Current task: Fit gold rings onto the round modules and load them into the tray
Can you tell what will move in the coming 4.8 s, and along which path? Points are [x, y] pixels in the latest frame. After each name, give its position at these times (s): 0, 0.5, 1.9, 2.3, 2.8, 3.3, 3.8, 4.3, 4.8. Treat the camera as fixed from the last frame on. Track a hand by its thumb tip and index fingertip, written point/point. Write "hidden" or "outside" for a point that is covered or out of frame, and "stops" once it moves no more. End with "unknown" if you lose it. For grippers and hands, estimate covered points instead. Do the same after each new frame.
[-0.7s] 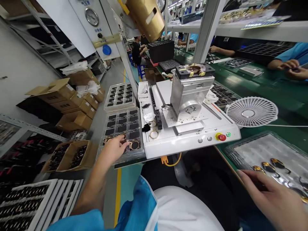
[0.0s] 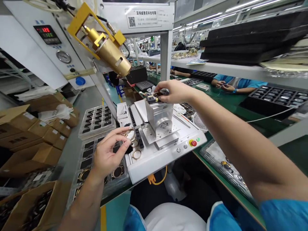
gold watch ring: [157, 96] [180, 98] [190, 176] [182, 177] [182, 179] [181, 181] [186, 180] [177, 177] [176, 184]
gold watch ring: [130, 135] [159, 94] [149, 86] stops
round black module: [236, 154] [236, 154] [236, 154] [234, 151] [234, 152] [234, 152] [214, 160] [180, 164] [168, 158]
left hand: [128, 143]/[129, 143] [160, 96]/[160, 99] [186, 177]/[184, 166] [180, 178]/[179, 170] [181, 181]/[179, 173] [181, 181]/[178, 174] [188, 189]/[185, 174] [176, 184]/[178, 165] [179, 194]/[169, 161]
right hand: [161, 98]/[155, 94] [178, 107]/[181, 96] [192, 179]/[192, 162] [235, 154]/[232, 153] [233, 154]/[232, 154] [235, 155]/[234, 153] [217, 157]/[211, 153] [184, 156]/[185, 158] [178, 149]/[181, 151]

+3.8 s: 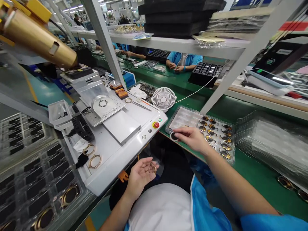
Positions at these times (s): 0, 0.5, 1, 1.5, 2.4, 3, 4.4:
gold watch ring: [151, 167] [140, 170] [143, 176] [154, 173] [143, 165] [145, 168] [131, 165]
round black module: [174, 136] [143, 155] [130, 154] [150, 149] [148, 164] [145, 167] [125, 169]
left hand: [155, 174]/[152, 160] [141, 178]/[143, 155] [149, 183]/[134, 155] [162, 187]/[150, 155] [145, 175]/[139, 156] [150, 179]/[141, 160] [136, 170]/[126, 156]
right hand: [175, 133]/[171, 131] [147, 144]/[148, 146] [140, 139]/[145, 139] [149, 150]/[151, 150] [146, 164]/[153, 162] [144, 169]/[149, 160] [135, 123]/[143, 127]

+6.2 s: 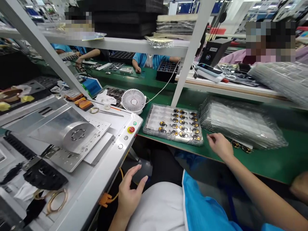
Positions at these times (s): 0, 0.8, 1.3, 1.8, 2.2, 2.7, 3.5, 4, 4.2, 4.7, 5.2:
gold watch ring: [212, 138] hidden hidden hidden hidden hidden hidden hidden hidden [232, 145] [232, 145]
gold watch ring: [9, 96] [9, 96] [9, 96] [29, 100] [33, 77] [136, 132] [142, 137] [142, 137] [138, 164] [140, 172] [138, 178]
gold watch ring: hidden outside outside outside outside [3, 99] [7, 100] outside stops
round black module: [212, 138] hidden hidden hidden hidden hidden hidden hidden hidden [232, 145] [232, 145]
round black module: [163, 124] [163, 124] [163, 124] [163, 124] [163, 124] [163, 124] [163, 124] [163, 124] [163, 124] [162, 124] [153, 137]
left hand: [143, 177]/[140, 166] outside outside outside outside [10, 102]/[24, 108] [47, 129]/[32, 103] [103, 179]/[99, 166] [137, 177]/[133, 163] [142, 173]/[139, 165] [140, 179]/[137, 166]
right hand: [206, 136]/[206, 139] [150, 149]/[153, 148] [135, 150]/[138, 149] [26, 105]/[12, 104] [19, 88]/[27, 79] [135, 133]/[137, 130] [139, 140]/[135, 128] [139, 144]/[134, 130] [141, 177]/[133, 150] [160, 127]/[159, 125] [154, 135]/[151, 134]

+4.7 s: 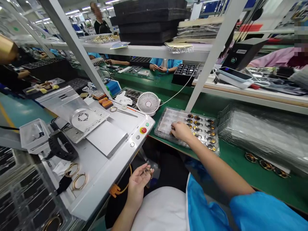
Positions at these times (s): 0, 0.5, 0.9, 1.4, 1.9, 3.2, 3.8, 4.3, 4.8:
gold watch ring: [147, 171] [145, 177] [141, 184] [130, 190] [149, 183] [135, 178] [136, 179] [138, 179] [123, 174]
round black module: [173, 128] [164, 141] [146, 165] [131, 167] [136, 157] [137, 177] [137, 179] [139, 179] [123, 174]
left hand: [149, 173]/[147, 165] [147, 178]/[145, 166] [139, 189]/[143, 164] [128, 196]/[129, 169] [154, 190]/[141, 164] [139, 187]/[130, 170] [141, 189]/[131, 172] [143, 188]/[133, 173] [121, 180]/[120, 168]
right hand: [171, 131]/[170, 129] [164, 138]/[161, 137] [146, 162]/[147, 167] [125, 132]/[129, 130] [134, 163]/[133, 157] [134, 181]/[143, 172] [135, 182]/[141, 170] [132, 183]/[143, 176] [120, 143]/[130, 142]

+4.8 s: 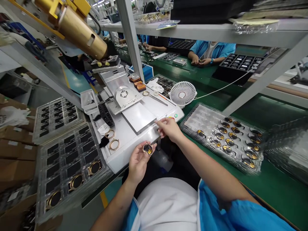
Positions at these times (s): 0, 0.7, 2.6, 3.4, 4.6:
gold watch ring: [148, 150] [154, 150] hidden hidden hidden
gold watch ring: [106, 60] [106, 60] [106, 60] [113, 70] [174, 130]
gold watch ring: [94, 167] [94, 167] [92, 171] [89, 145] [111, 59]
round black module: [148, 150] [154, 150] hidden hidden hidden
left hand: [147, 154]/[146, 144] [155, 157]/[150, 142] [101, 178]/[97, 167] [90, 152]/[92, 153] [128, 131]/[125, 121]
right hand: [150, 123]/[157, 125] [151, 152]/[159, 154] unknown

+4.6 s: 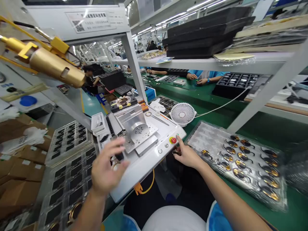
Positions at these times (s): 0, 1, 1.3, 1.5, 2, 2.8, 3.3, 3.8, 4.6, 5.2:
gold watch ring: [177, 151] [168, 178] [166, 183] [169, 190] [163, 190] [154, 193] [150, 189] [167, 192] [167, 196] [157, 182]
round black module: [206, 153] [206, 148] [206, 150] [180, 170] [168, 167] [163, 174] [156, 170] [159, 161] [166, 167] [159, 183]
left hand: [129, 156]/[127, 147] [167, 181]/[165, 172] [167, 186]/[165, 175] [167, 196]/[171, 174] [163, 202]/[165, 169] [152, 200]/[159, 172] [148, 193]/[153, 169] [173, 204]/[163, 169] [171, 206]/[166, 175] [161, 195]/[155, 174]
right hand: [175, 153]/[175, 135] [205, 150]/[205, 144] [201, 154]/[200, 153] [184, 169]/[181, 172] [168, 168]/[168, 165] [164, 172]/[164, 178] [157, 135]/[159, 134] [157, 169]/[156, 160] [163, 170]/[166, 169] [158, 185]/[165, 179]

